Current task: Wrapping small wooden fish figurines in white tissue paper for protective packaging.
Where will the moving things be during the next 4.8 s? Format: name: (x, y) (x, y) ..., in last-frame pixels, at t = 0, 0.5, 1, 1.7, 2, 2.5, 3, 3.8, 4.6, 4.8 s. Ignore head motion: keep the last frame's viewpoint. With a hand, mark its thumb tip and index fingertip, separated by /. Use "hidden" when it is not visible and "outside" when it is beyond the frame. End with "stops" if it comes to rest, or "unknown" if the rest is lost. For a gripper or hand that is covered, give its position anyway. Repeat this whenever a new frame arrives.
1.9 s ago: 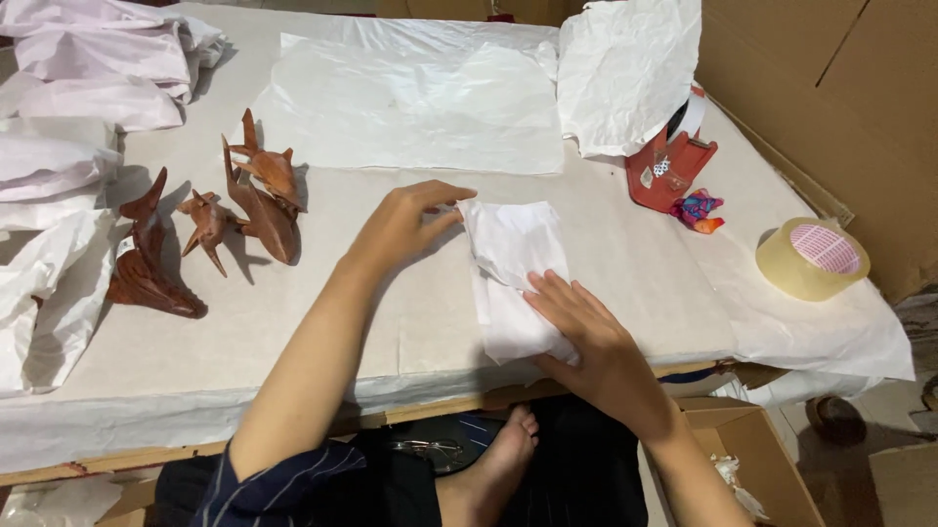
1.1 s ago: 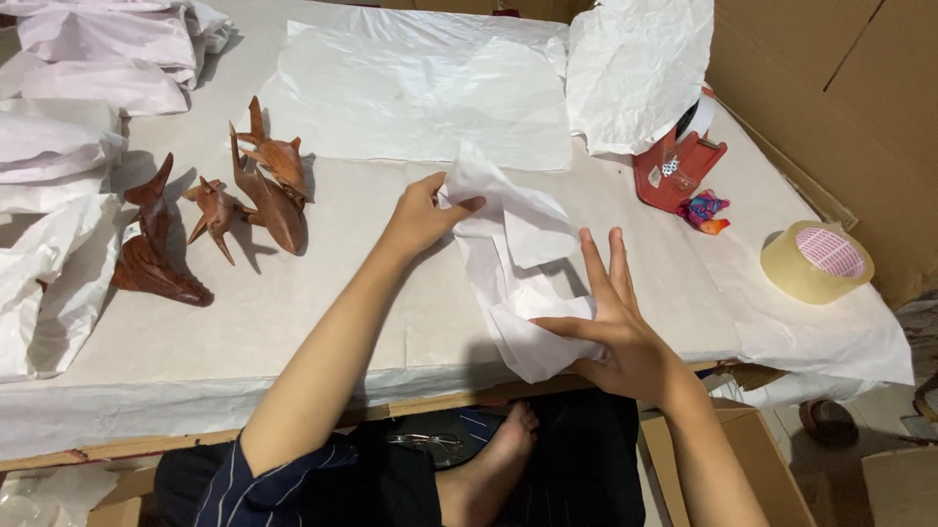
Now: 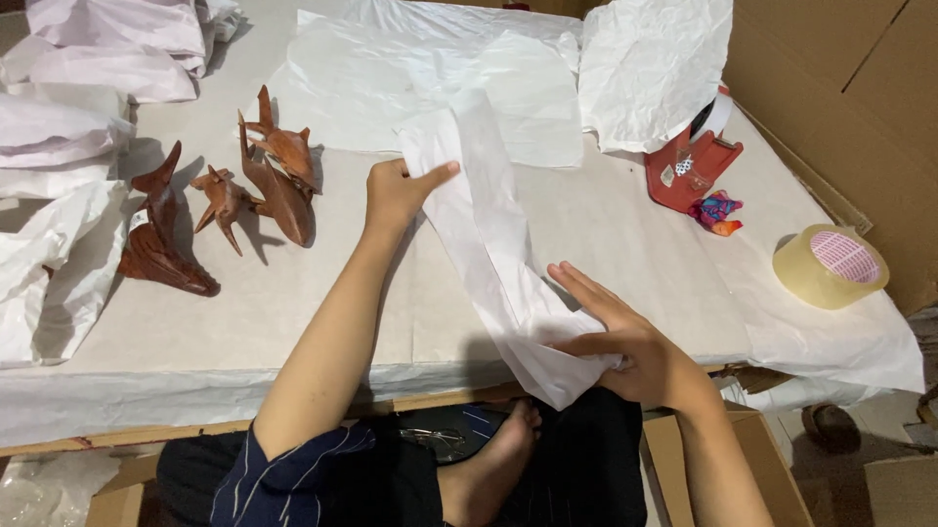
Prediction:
white tissue paper parcel: (495, 256) (498, 266) (499, 272) (486, 283) (482, 282) (484, 284) (483, 282) (504, 242) (519, 284) (517, 284)
left hand: (446, 169)/(430, 183) (409, 163)/(398, 163) (443, 178)/(459, 148) (400, 222)/(407, 211) (393, 216)/(404, 209) (398, 227)/(393, 229) (383, 188)/(372, 185) (484, 192)/(475, 179) (484, 239)/(494, 216) (482, 253)/(493, 233)
right hand: (595, 361)/(546, 354) (584, 364)/(550, 361) (580, 368)/(546, 356) (579, 368)/(551, 359) (577, 367)/(550, 357) (582, 364)/(549, 360) (588, 369)/(549, 361) (557, 364)/(532, 340) (546, 353)/(532, 336) (547, 347)/(529, 333)

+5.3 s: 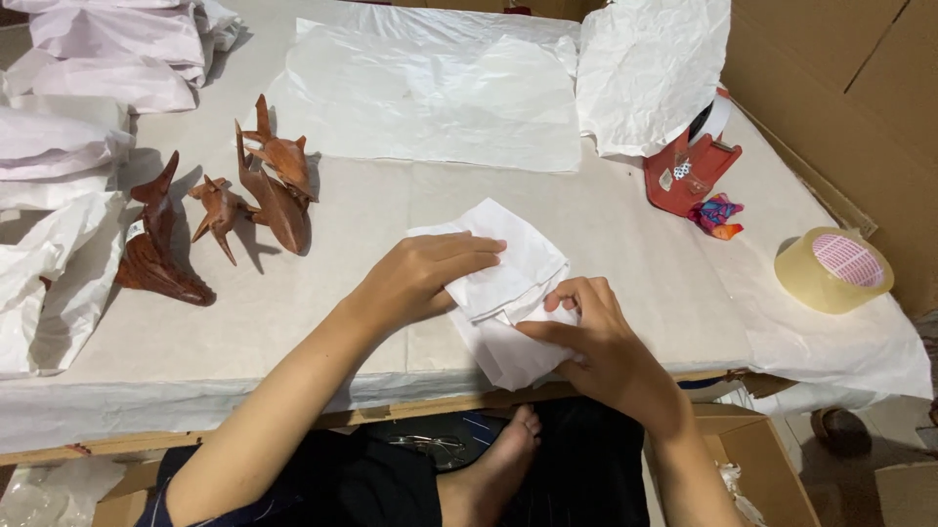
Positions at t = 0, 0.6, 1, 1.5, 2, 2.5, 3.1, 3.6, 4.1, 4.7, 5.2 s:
white tissue paper parcel: (507, 290) (500, 286) (493, 287) (496, 290) (498, 292) (495, 292) stops
left hand: (484, 274)/(499, 264) (509, 293)/(512, 278) (512, 329)/(515, 295) (494, 354)/(512, 309) (479, 316)/(516, 300) (484, 299)/(510, 289) (481, 305)/(508, 293) (484, 309)/(504, 303) (455, 296)/(503, 302) (470, 295)/(502, 303) (466, 294)/(500, 308)
right hand: (554, 358)/(523, 334) (531, 328)/(560, 302) (517, 339)/(514, 290) (516, 346)/(514, 302) (538, 387)/(554, 309) (537, 324)/(538, 278) (516, 309)/(526, 273) (519, 307)/(530, 252) (735, 147)/(730, 145) (712, 128)/(715, 141) (716, 137)/(717, 139)

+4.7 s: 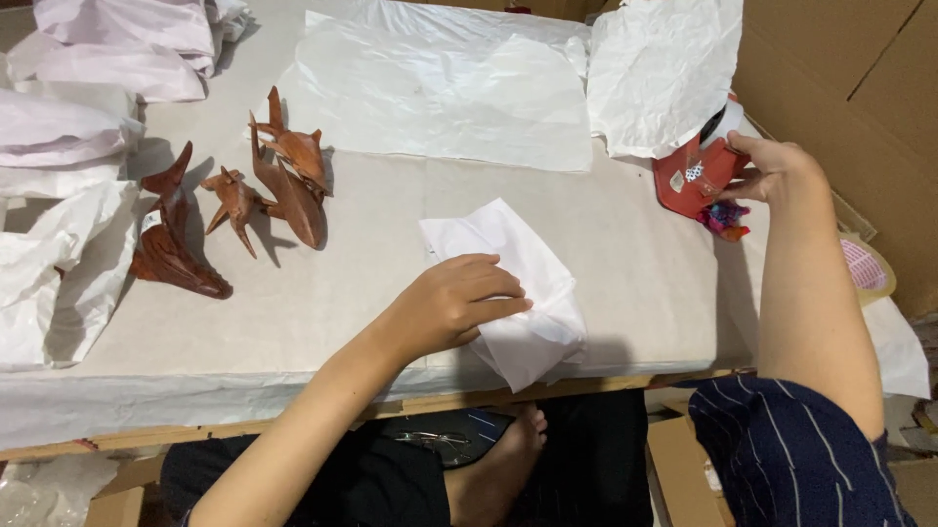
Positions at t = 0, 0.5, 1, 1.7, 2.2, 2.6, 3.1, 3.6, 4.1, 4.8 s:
left hand: (493, 295)/(528, 303) (490, 294)/(526, 309) (479, 295)/(524, 308) (475, 296)/(527, 308) (470, 303)/(529, 308) (475, 302)/(528, 307) (473, 301)/(529, 306) (473, 301)/(529, 306) (504, 304)/(528, 305) (513, 309)/(528, 306)
right hand: (724, 132)/(726, 145) (727, 142)/(727, 144) (749, 140)/(755, 149) (760, 163)/(709, 196) (745, 149)/(722, 163) (742, 149)/(729, 158) (746, 148)/(733, 158) (746, 152)/(723, 168) (745, 158)/(720, 168) (735, 152)/(709, 161)

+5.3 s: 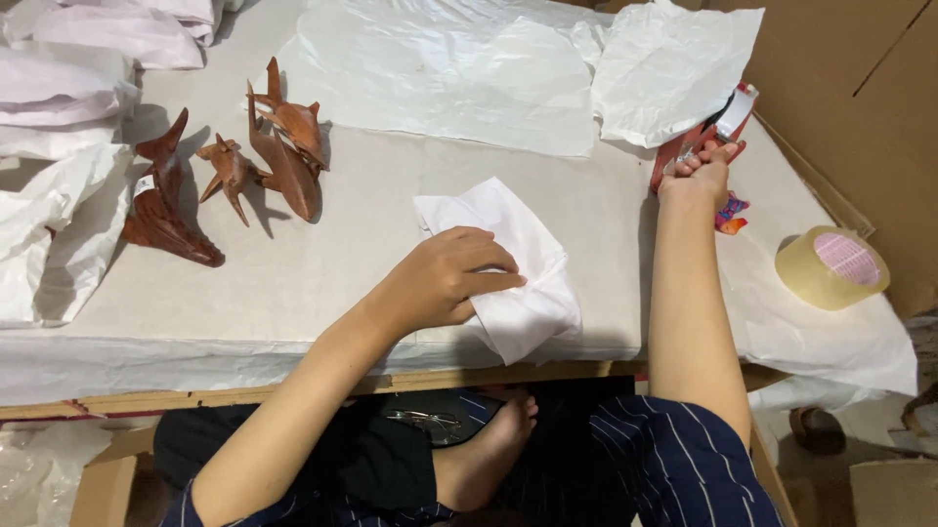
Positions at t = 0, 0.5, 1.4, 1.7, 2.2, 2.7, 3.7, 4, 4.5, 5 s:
left hand: (501, 281)/(520, 281) (470, 277)/(523, 282) (465, 279)/(519, 282) (468, 275)/(518, 282) (466, 279)/(518, 284) (486, 284)/(519, 284) (506, 284)/(502, 294) (508, 285)/(500, 292) (502, 294)/(503, 290) (493, 279)/(497, 294)
right hand: (733, 142)/(703, 144) (665, 105)/(644, 109) (581, 293)/(596, 216) (556, 432)/(584, 387) (558, 336)/(572, 323) (542, 270)/(544, 264) (525, 275)/(529, 275) (522, 280)/(522, 285) (526, 291)/(524, 299) (530, 341)/(511, 304)

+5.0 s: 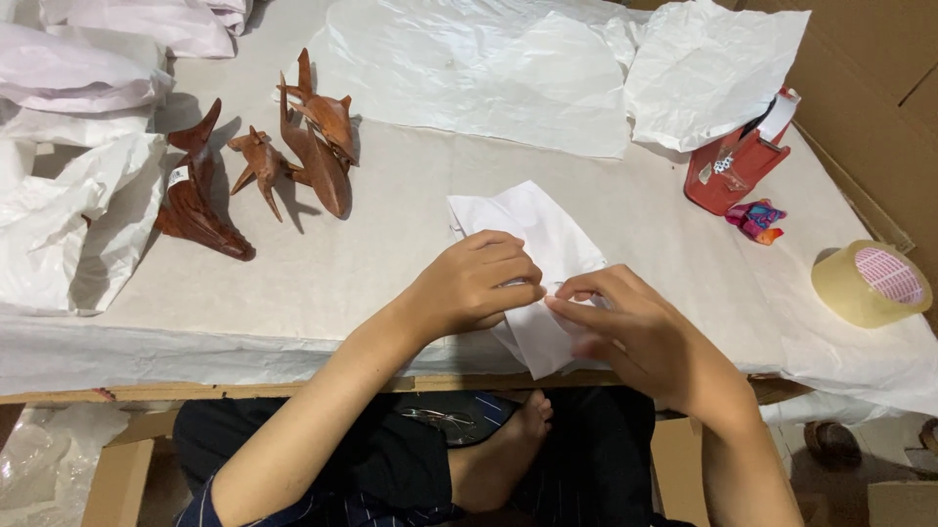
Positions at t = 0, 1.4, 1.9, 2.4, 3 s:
white tissue paper parcel: (533, 275) (532, 275) (532, 274) (580, 222) (410, 203)
left hand: (531, 281)/(532, 297) (536, 276)/(534, 286) (532, 320)/(552, 286) (501, 234)/(453, 153) (398, 220)/(401, 224)
right hand: (566, 346)/(546, 307) (552, 368)/(543, 303) (557, 345)/(552, 281) (680, 250)/(626, 231) (491, 210)/(451, 204)

